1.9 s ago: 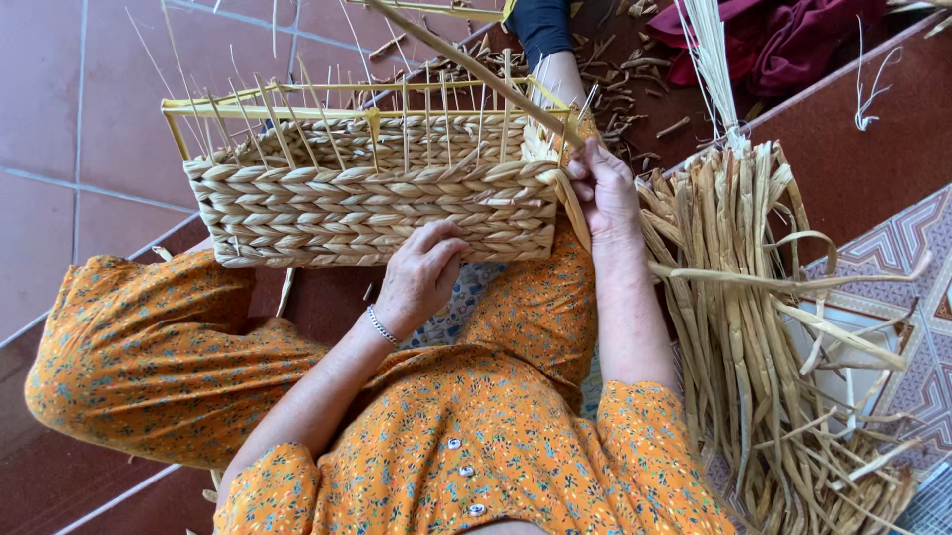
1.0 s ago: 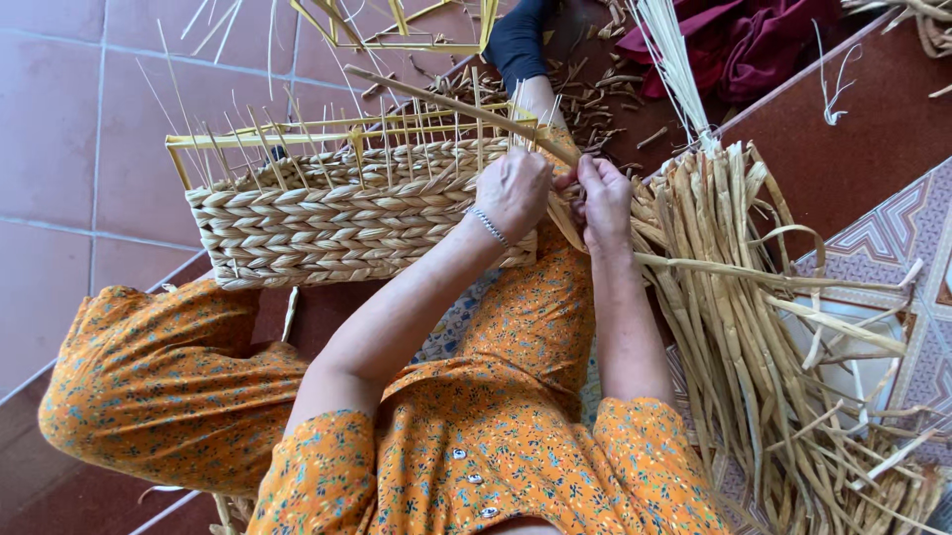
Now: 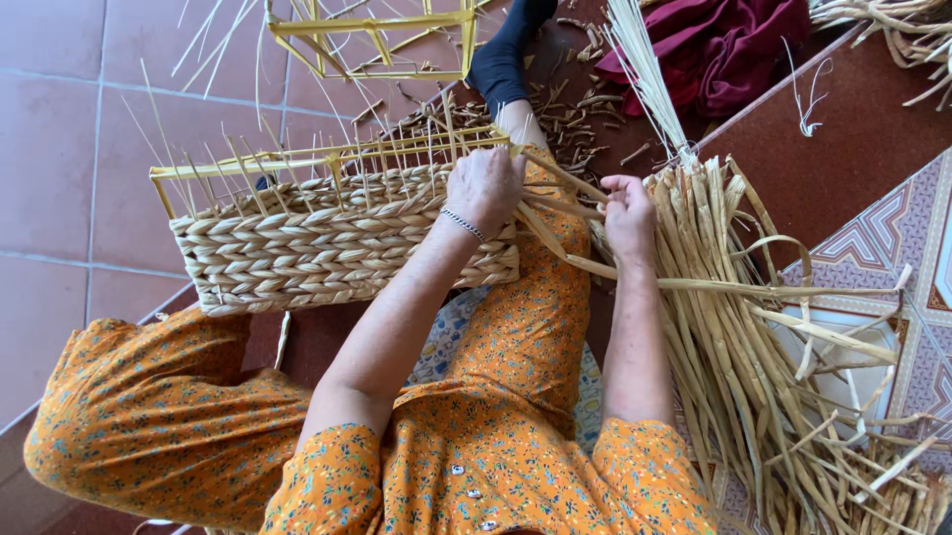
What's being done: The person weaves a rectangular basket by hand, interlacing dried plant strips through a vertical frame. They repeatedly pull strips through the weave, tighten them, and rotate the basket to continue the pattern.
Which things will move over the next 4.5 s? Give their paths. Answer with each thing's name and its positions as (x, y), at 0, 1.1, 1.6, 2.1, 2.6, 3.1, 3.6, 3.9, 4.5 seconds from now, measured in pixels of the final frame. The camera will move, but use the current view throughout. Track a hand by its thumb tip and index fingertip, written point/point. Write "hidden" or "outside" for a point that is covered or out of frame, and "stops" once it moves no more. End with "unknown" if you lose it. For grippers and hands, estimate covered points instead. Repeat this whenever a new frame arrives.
rectangular woven basket with yellow frame: (348, 230) (335, 232) (426, 226) (413, 227) (406, 237) (417, 239) (412, 239) (428, 232) (436, 229)
dried plant weaving strip: (568, 178) (667, 195) (441, 258) (458, 271) (452, 259) (410, 217) (424, 215) (500, 213) (530, 299)
left hand: (524, 154)/(502, 173) (480, 159)/(464, 175) (300, 214)/(312, 232) (307, 229)/(279, 226) (340, 287)/(329, 247) (369, 254)/(361, 227) (371, 247)/(357, 233) (361, 279)/(354, 269) (393, 225)/(372, 188)
right hand: (616, 200)/(607, 184) (533, 196)/(543, 181) (436, 275)/(435, 254) (401, 278)/(405, 265) (361, 288)/(363, 267) (381, 226)/(397, 210) (425, 208)/(438, 198) (389, 233)/(418, 225) (411, 306)/(417, 260)

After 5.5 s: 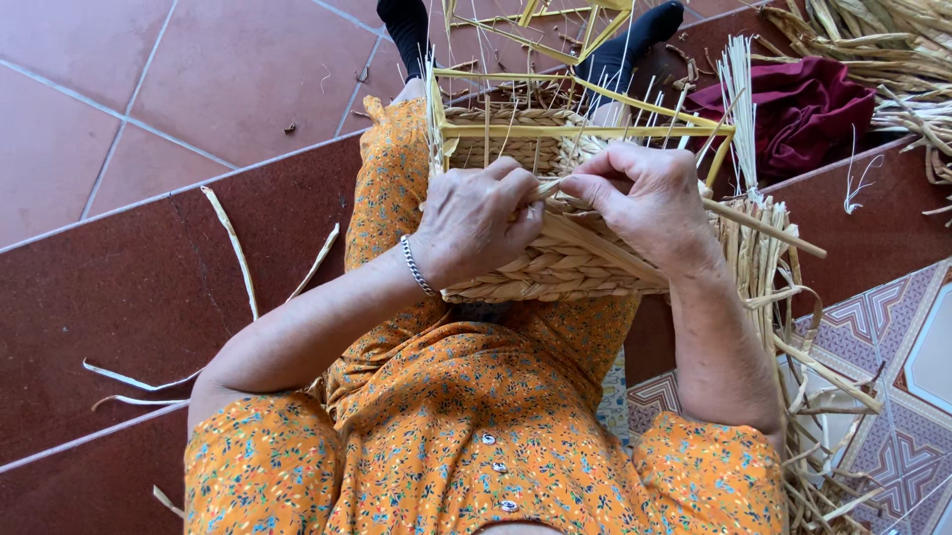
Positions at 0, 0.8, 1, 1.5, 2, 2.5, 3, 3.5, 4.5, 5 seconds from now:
rectangular woven basket with yellow frame: (562, 201) (574, 196) (572, 197) (567, 197) (561, 197) (586, 192) (546, 184) (548, 184) (548, 196) (551, 194)
dried plant weaving strip: (707, 205) (711, 261) (608, 217) (563, 252) (580, 275) (606, 261) (637, 277) (579, 246) (594, 226) (597, 217)
left hand: (541, 208)/(534, 193) (539, 175)/(533, 166) (518, 189)/(519, 145) (473, 178)/(467, 176) (487, 206)/(483, 198) (490, 212)/(501, 203) (487, 252)/(491, 236) (506, 198)/(522, 155) (538, 240)/(534, 218) (528, 230)/(552, 182)
right hand: (568, 180)/(577, 170) (567, 213)/(604, 225) (631, 230)/(683, 236) (605, 276)/(629, 287) (723, 263)/(726, 265) (775, 242)/(785, 236) (518, 225)/(531, 229) (547, 248)/(559, 235) (616, 226)/(624, 220) (621, 212)/(624, 212)

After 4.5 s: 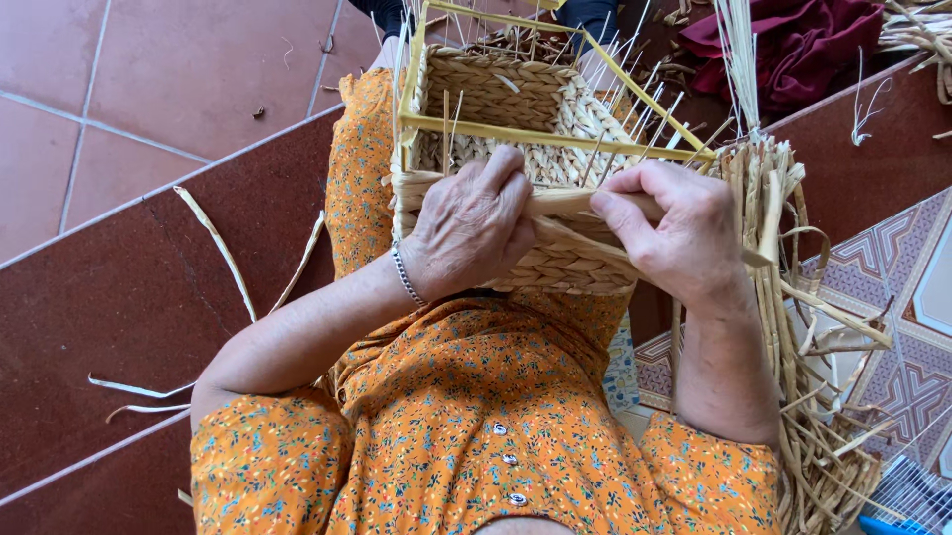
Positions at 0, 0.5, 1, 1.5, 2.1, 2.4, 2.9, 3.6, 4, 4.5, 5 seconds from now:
rectangular woven basket with yellow frame: (528, 171) (531, 170) (536, 170) (536, 167) (536, 179) (539, 182) (540, 173) (531, 168) (521, 172) (520, 176) (506, 175)
dried plant weaving strip: (580, 201) (584, 190) (581, 189) (603, 207) (595, 268) (649, 307) (590, 209) (581, 105) (367, 332) (616, 341) (501, 208)
left hand: (522, 220)/(516, 197) (511, 210)/(530, 158) (527, 204)/(548, 145) (505, 214)/(513, 204) (529, 185)/(527, 173) (525, 205)/(528, 196) (501, 239)/(532, 205) (463, 10)/(473, 11) (520, 204)/(545, 212) (501, 189)/(508, 195) (452, 77)/(445, 78)
right hand: (604, 198)/(612, 192) (609, 181)/(613, 180) (613, 171)/(608, 183) (543, 198)/(579, 202) (613, 283)/(625, 271) (677, 346)/(685, 317) (544, 287)/(564, 241) (530, 240)/(533, 221) (523, 254)/(528, 226) (517, 256)/(522, 232) (508, 270)/(514, 261)

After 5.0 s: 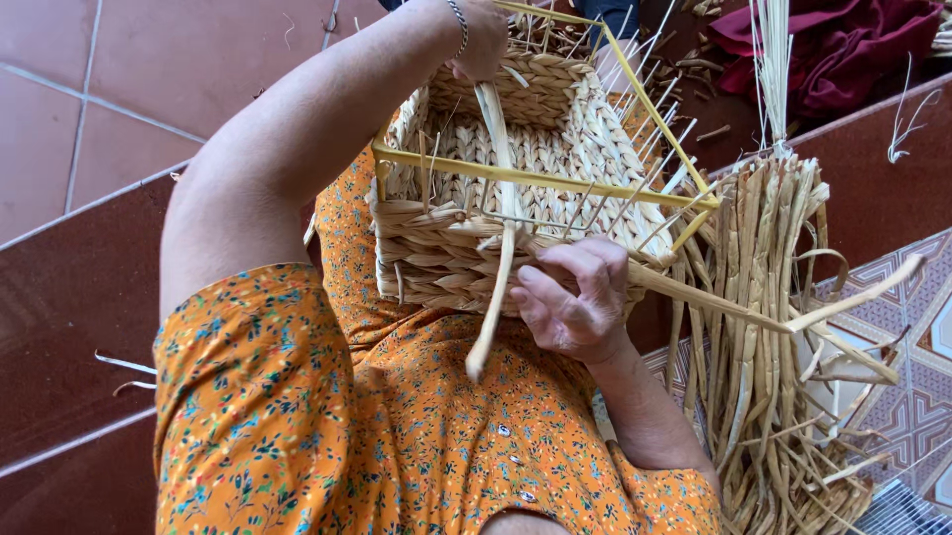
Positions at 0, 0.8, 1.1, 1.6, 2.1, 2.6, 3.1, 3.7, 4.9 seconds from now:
rectangular woven basket with yellow frame: (518, 181) (519, 185) (519, 178) (513, 181) (518, 186) (510, 193) (525, 171) (533, 174) (542, 164)
dried plant weaving strip: (509, 208) (506, 237) (486, 120) (616, 114) (698, 105) (738, 130) (713, 99) (569, 120) (672, 271)
left hand: (464, 69)/(457, 69) (503, 172)/(513, 167) (484, 31)/(470, 29) (556, 209)/(529, 216) (579, 206)/(566, 189) (574, 241)/(591, 230) outside (473, 128)/(467, 62) (516, 167)/(547, 145)
right hand: (515, 280)/(522, 272) (514, 262)/(510, 247) (515, 266)/(503, 249) (509, 263)/(499, 247) (508, 276)/(508, 265) (615, 256)/(627, 228) (636, 253)/(637, 247) (534, 62)/(532, 50) (709, 319)/(737, 318)

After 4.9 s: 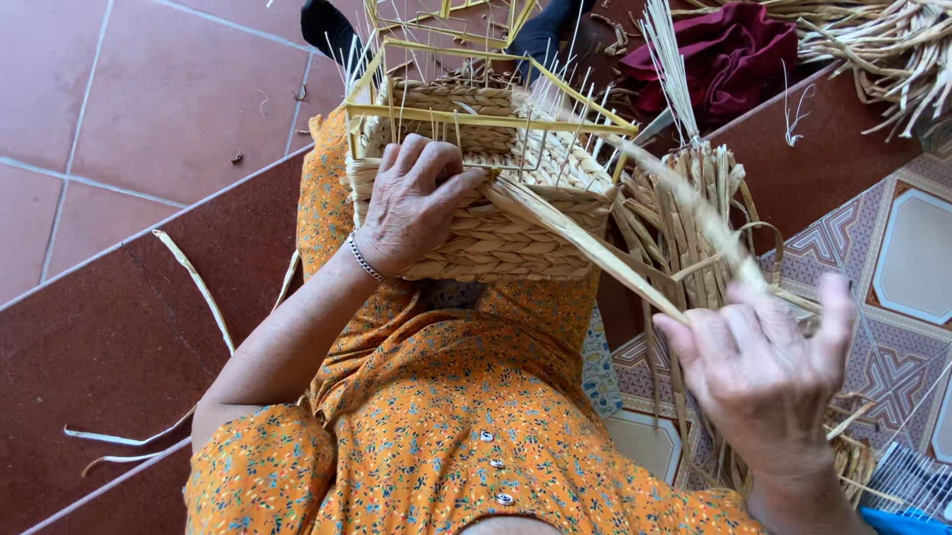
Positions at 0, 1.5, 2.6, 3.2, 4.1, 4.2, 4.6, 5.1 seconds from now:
dried plant weaving strip: (617, 267) (567, 173) (598, 212) (608, 180) (621, 227) (622, 225) (709, 231) (647, 191)
left hand: (461, 192)/(484, 168) (527, 184)/(524, 164) (536, 186)/(562, 157) (545, 207)/(559, 177) (550, 179)/(577, 129) (552, 181)/(572, 153) (558, 207)/(593, 180) (572, 206)/(586, 183)
right hand: (660, 308)/(686, 304) (573, 179)/(585, 157) (584, 230)/(597, 207) (603, 195)/(628, 172) (605, 228)/(637, 225) (593, 251)/(623, 241) (646, 222)/(679, 217) (626, 185)/(646, 177)

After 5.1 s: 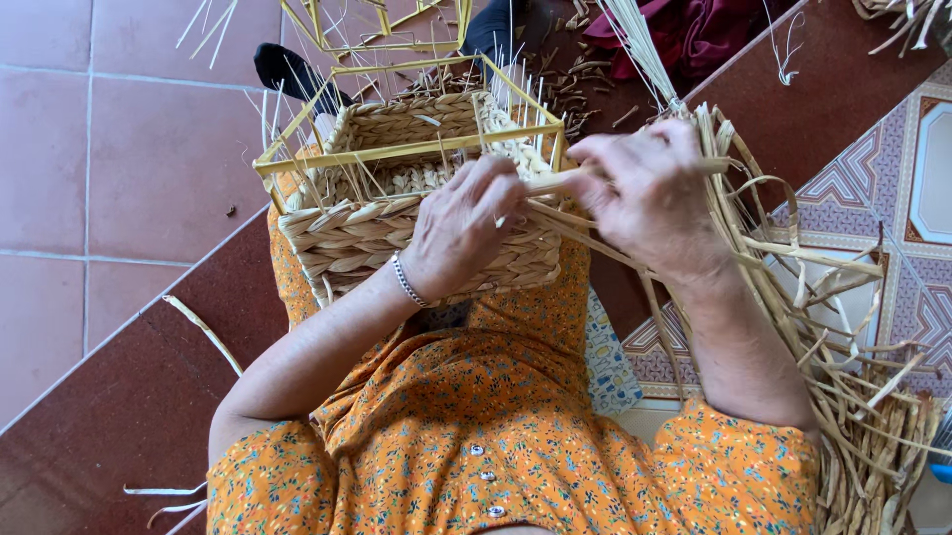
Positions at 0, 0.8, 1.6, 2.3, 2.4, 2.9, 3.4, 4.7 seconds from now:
rectangular woven basket with yellow frame: (419, 201) (409, 193) (400, 201) (437, 188) (476, 178) (509, 205) (490, 204) (395, 206)
dried plant weaving strip: (580, 178) (595, 185) (574, 61) (551, 139) (534, 118) (490, 127) (581, 146) (606, 250)
left hand: (519, 206)/(523, 181) (520, 173)/(506, 102) (523, 185)/(514, 155) (553, 186)/(542, 169) (563, 181)/(569, 149) (464, 224)/(489, 217) (490, 217)/(501, 214) (511, 249)/(515, 246)
right hand: (568, 172)/(587, 160) (563, 247)/(591, 204) (560, 157)/(557, 140) (559, 134)/(572, 140) (564, 126)/(576, 132) (547, 156)/(531, 139) (600, 170)/(578, 172) (557, 240)/(561, 217)

